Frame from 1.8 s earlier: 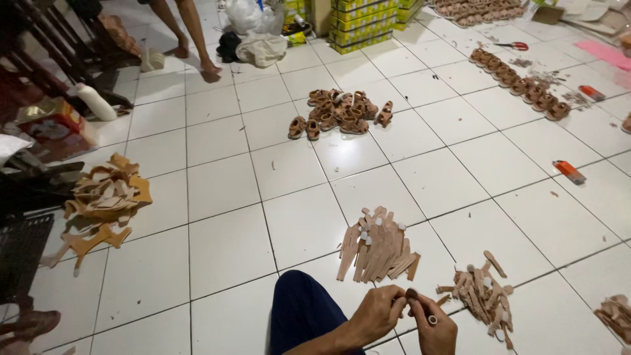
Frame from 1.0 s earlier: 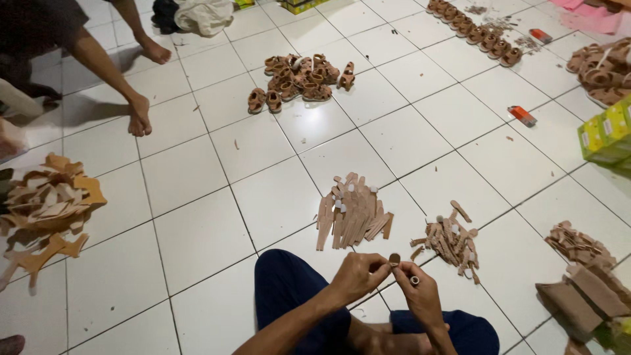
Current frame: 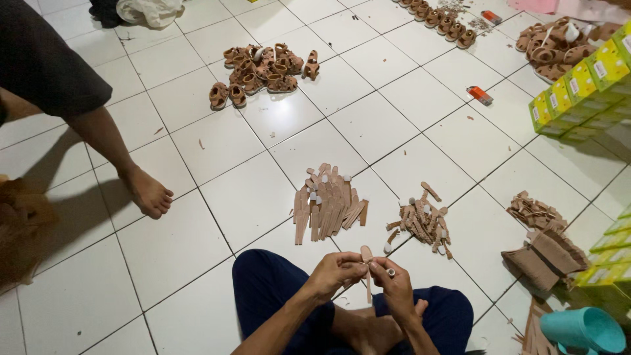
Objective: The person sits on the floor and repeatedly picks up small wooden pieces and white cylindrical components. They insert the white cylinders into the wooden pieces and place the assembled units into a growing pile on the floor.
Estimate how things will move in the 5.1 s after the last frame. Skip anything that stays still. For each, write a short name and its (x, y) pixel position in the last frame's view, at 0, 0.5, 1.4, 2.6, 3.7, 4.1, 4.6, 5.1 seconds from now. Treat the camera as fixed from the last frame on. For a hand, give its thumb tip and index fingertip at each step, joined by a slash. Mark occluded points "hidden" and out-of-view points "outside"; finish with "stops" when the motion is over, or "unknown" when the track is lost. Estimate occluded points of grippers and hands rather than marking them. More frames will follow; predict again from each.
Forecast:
tan slit sandal strap: (367, 266) (387, 259) (405, 265) (397, 261) (412, 270) (407, 273) (400, 276) (401, 274)
white cigarette-like cylinder: (390, 272) (412, 278) (430, 279) (420, 285) (435, 293) (432, 294) (426, 293) (431, 294)
left hand: (364, 267)/(369, 261) (383, 267)/(384, 263) (403, 273)/(398, 270) (398, 269)/(396, 267) (409, 279)/(411, 280) (406, 280)/(397, 263) (398, 289)/(398, 284) (400, 283)/(399, 281)
right hand: (373, 264)/(365, 263) (392, 271)/(390, 265) (411, 272)/(411, 267) (401, 274)/(400, 268) (415, 279)/(416, 274) (412, 280)/(408, 275) (406, 286)/(403, 281) (408, 283)/(408, 276)

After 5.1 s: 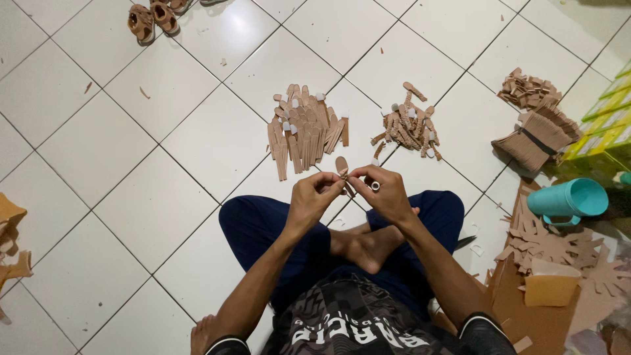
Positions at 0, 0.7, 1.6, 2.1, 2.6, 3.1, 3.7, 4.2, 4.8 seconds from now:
tan slit sandal strap: (343, 174) (345, 168) (341, 168) (338, 168) (333, 172) (318, 164) (318, 175) (320, 174) (323, 172)
white cigarette-like cylinder: (375, 185) (375, 185) (365, 180) (367, 186) (357, 193) (344, 180) stops
left hand: (341, 182)/(343, 181) (344, 178)/(345, 174) (340, 175)/(338, 174) (338, 178)/(341, 176) (335, 180)/(335, 179) (318, 174)/(318, 172) (318, 181)/(318, 180) (318, 178)/(319, 178) (323, 177)/(324, 176)
right hand: (351, 181)/(351, 174) (354, 172)/(348, 171) (346, 173)/(341, 173) (345, 176)/(340, 171) (341, 179)/(344, 175) (326, 171)/(329, 168) (325, 178)/(325, 176) (326, 177)/(327, 174) (330, 176)/(331, 175)

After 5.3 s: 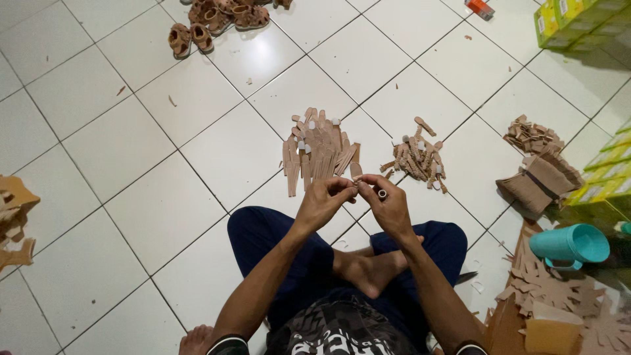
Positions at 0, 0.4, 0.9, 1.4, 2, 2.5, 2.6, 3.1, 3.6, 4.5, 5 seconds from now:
tan slit sandal strap: (356, 183) (358, 174) (359, 173) (357, 183) (358, 182) (360, 178) (360, 175) (354, 178) (354, 176) (333, 177) (341, 173)
white cigarette-like cylinder: (382, 194) (388, 190) (387, 187) (382, 197) (377, 200) (385, 192) (384, 192) (379, 192) (378, 181) (360, 190) (366, 184)
left hand: (354, 189)/(356, 189) (358, 181)/(360, 181) (357, 177)/(355, 177) (359, 183)/(355, 193) (355, 184)/(359, 190) (358, 184)/(356, 173) (357, 182)/(356, 174) (353, 186)/(352, 179) (354, 185)/(349, 179) (334, 185)/(334, 184) (337, 178)/(339, 177)
right hand: (361, 187)/(360, 181) (367, 179)/(362, 173) (365, 181)/(364, 178) (365, 190)/(369, 186) (360, 188)/(369, 182) (366, 182)/(362, 180) (364, 184)/(360, 180) (360, 186)/(358, 182) (358, 183)/(355, 187) (341, 187)/(343, 185) (347, 178)/(344, 170)

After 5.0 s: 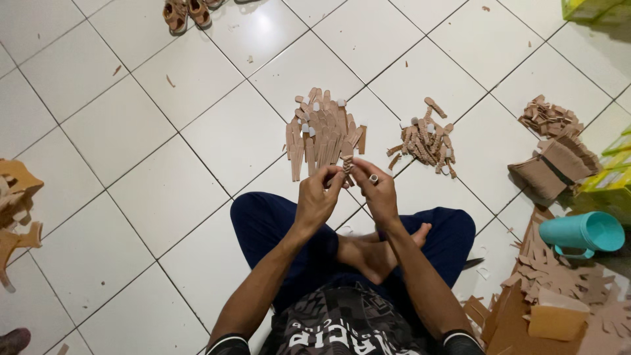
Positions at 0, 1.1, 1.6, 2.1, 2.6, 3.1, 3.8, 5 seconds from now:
tan slit sandal strap: (348, 167) (350, 170) (350, 168) (351, 168) (349, 171) (349, 170) (373, 165) (369, 159)
white cigarette-like cylinder: (374, 178) (366, 191) (374, 189) (376, 187) (374, 189) (375, 183) (405, 195) (404, 190)
left hand: (344, 173)/(345, 171) (347, 180)/(349, 184) (344, 180)/(341, 166) (350, 182)/(349, 179) (348, 184)/(346, 179) (348, 181)/(346, 176) (372, 176)/(372, 174) (367, 173)/(366, 163)
right hand: (354, 172)/(351, 164) (352, 182)/(358, 177) (353, 183)/(351, 176) (357, 182)/(357, 177) (355, 183)/(353, 178) (355, 181)/(350, 185) (383, 181)/(382, 175) (381, 175)/(377, 170)

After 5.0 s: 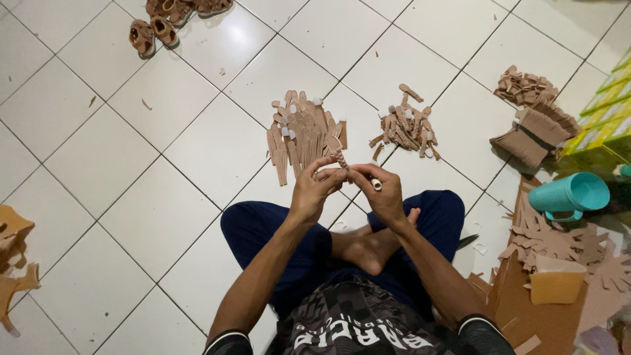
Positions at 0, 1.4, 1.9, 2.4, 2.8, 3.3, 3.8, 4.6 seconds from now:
white cigarette-like cylinder: (377, 184) (374, 183) (374, 180) (376, 181) (372, 183) (362, 200) (366, 186) (354, 195)
left hand: (340, 173)/(339, 164) (338, 180)/(338, 176) (340, 177)/(340, 173) (341, 182)/(345, 178) (340, 179)/(340, 176) (341, 183)/(345, 187) (331, 178)/(339, 177) (333, 195)/(332, 185)
right hand: (353, 173)/(350, 169) (350, 178)/(350, 173) (349, 179)/(344, 179) (350, 179)/(347, 174) (347, 181)/(346, 176) (346, 184)/(351, 180) (342, 179)/(341, 173) (337, 191)/(341, 186)

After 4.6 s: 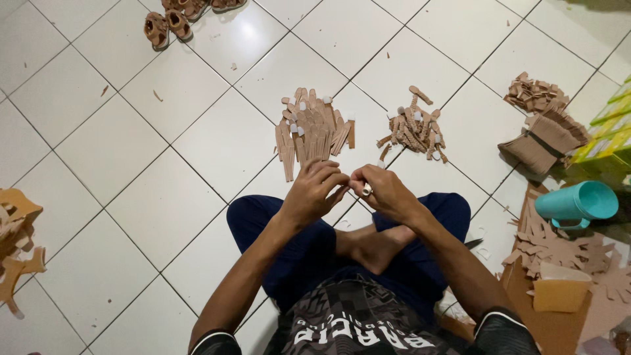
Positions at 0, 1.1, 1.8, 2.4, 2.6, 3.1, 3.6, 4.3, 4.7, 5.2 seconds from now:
tan slit sandal strap: hidden hidden (323, 178) (313, 175) (341, 200) (342, 187) (371, 263) (270, 173) (297, 175) (361, 191)
white cigarette-like cylinder: (367, 189) (368, 197) (362, 204) (366, 213) (362, 200) (373, 200) (373, 195) (313, 165) (312, 179) (381, 192)
left hand: (347, 188)/(346, 177) (347, 188)/(345, 179) (320, 171)/(329, 172) (314, 171)/(320, 174) (342, 202)/(341, 196) (340, 193)/(338, 188) (361, 263)/(363, 259) (278, 177)/(262, 148) (300, 180)/(291, 153) (367, 201)/(366, 157)
right hand: (351, 184)/(354, 180) (351, 192)/(352, 185) (339, 194)/(339, 189) (343, 204)/(344, 198) (344, 193)/(344, 186) (347, 191)/(344, 188) (352, 190)/(361, 208) (302, 158)/(299, 171) (305, 178)/(305, 173) (368, 188)/(363, 183)

